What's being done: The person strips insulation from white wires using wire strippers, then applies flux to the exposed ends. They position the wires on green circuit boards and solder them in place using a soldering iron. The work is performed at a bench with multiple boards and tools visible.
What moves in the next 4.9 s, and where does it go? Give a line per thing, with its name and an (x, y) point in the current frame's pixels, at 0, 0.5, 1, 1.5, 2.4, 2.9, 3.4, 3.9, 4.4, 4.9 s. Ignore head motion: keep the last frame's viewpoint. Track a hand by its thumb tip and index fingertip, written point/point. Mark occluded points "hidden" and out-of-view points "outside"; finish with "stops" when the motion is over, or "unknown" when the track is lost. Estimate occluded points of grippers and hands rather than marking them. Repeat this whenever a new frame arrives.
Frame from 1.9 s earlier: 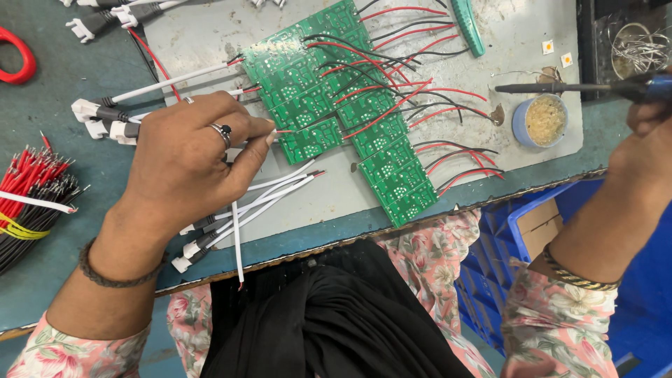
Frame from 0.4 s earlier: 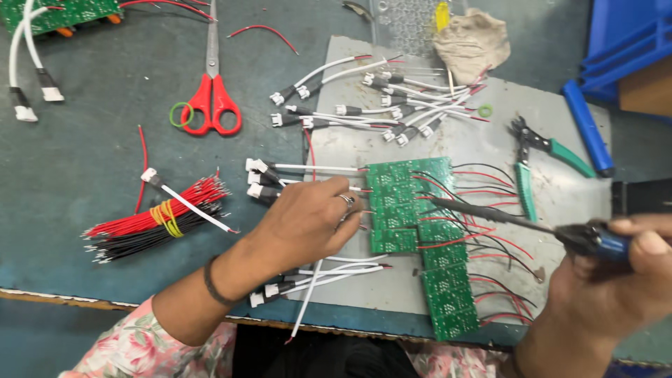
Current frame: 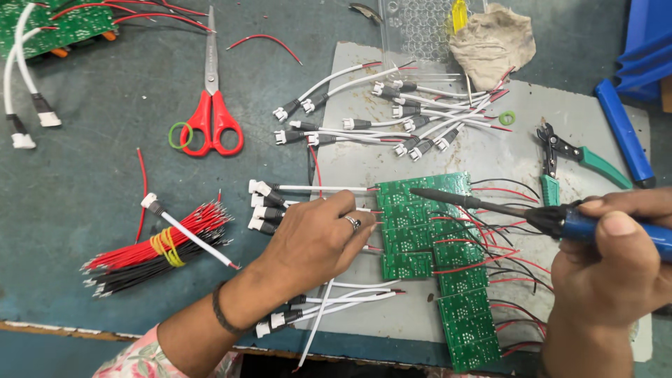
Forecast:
blue-handled soldering iron: (572, 224) (562, 253) (527, 263) (511, 258) (511, 251) (523, 250) stops
left hand: (367, 234)/(365, 225) (372, 249)/(371, 236) stops
right hand: (617, 231)/(597, 237) (588, 256)/(585, 259) (549, 260)/(549, 261) (524, 250)/(526, 252) (527, 243)/(528, 247) (543, 248)/(545, 253) (537, 250)/(539, 250) (532, 246)/(534, 248) (534, 246)/(534, 245) (537, 248)/(536, 246)

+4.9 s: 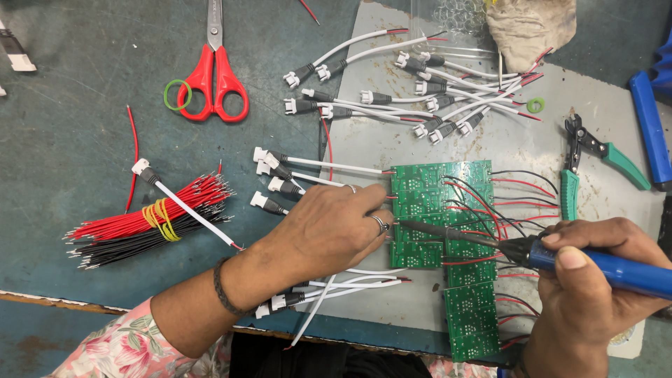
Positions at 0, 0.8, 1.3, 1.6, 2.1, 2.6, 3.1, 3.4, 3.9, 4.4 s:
blue-handled soldering iron: (546, 255) (546, 257) (542, 260) (541, 267) (541, 273) (555, 267) outside outside outside outside
white cable with connector: (279, 209) (286, 211) (288, 211) (289, 211) (290, 212) (288, 212) (297, 185) (377, 202) stops
left hand: (382, 239)/(379, 224) (385, 237)/(374, 229) (384, 238)/(376, 230) (384, 237)/(378, 230) (384, 238)/(373, 232) (384, 238)/(375, 231) (386, 216)/(381, 207) (377, 206)/(370, 198) (376, 208)/(364, 203) (377, 211)/(360, 209)
right hand: (571, 256)/(566, 252) (572, 260)/(568, 259) (562, 260)/(564, 262) (558, 264)/(563, 266) (564, 268)/(585, 274) (584, 275)/(585, 273) outside outside outside outside

